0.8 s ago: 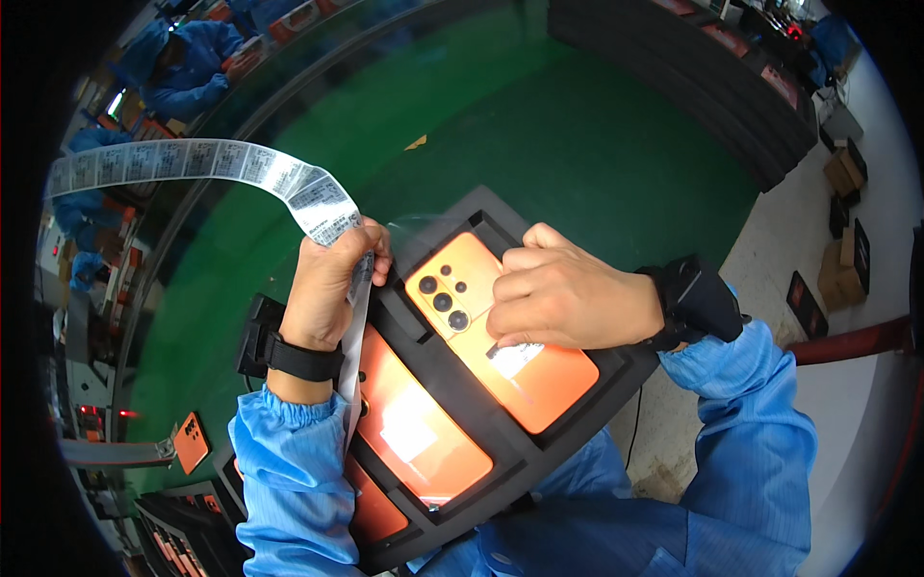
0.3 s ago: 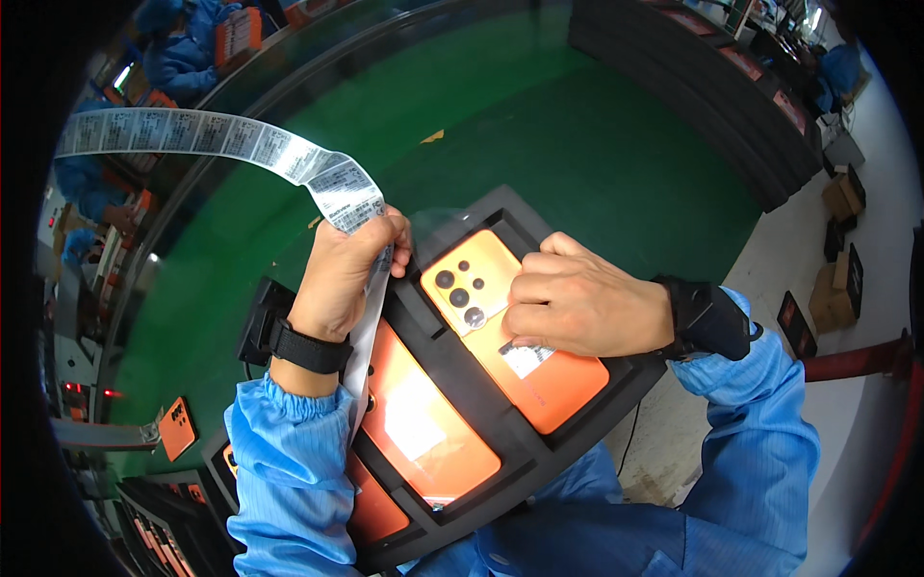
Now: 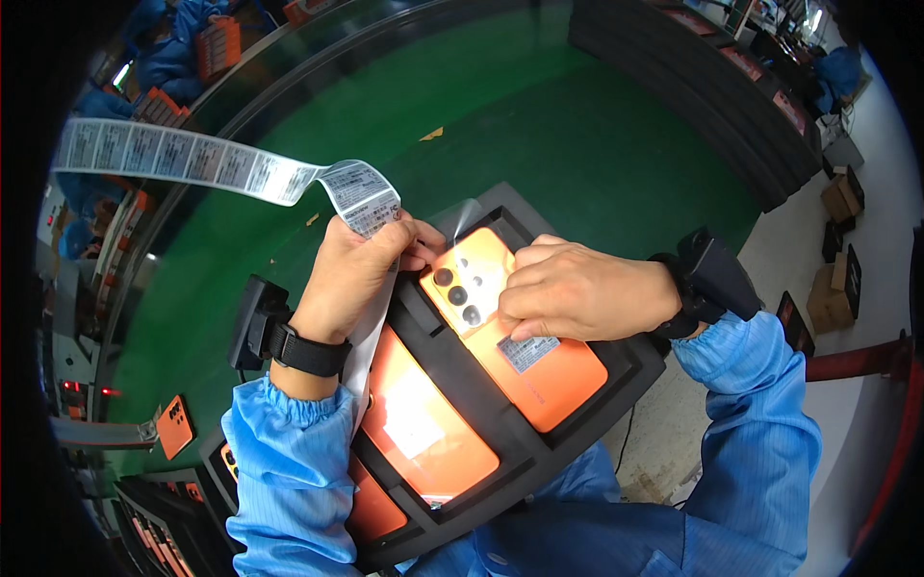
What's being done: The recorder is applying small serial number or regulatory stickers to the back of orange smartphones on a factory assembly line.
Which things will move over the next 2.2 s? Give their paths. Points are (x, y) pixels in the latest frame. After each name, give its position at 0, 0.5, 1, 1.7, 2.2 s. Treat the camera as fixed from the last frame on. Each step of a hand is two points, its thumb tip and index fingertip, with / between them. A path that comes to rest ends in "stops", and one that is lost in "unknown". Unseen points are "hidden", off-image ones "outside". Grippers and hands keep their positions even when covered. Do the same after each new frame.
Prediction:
long strip of white printed labels: (286, 179) (283, 172) (281, 184) (246, 184) hidden
left hand: (410, 225)/(414, 237) (403, 222)/(416, 234) (401, 226)/(414, 233) (411, 224)/(431, 228) outside
right hand: (518, 341)/(524, 326) (517, 344)/(524, 332) (516, 365)/(517, 330) (552, 281)/(508, 236) (306, 94)/outside

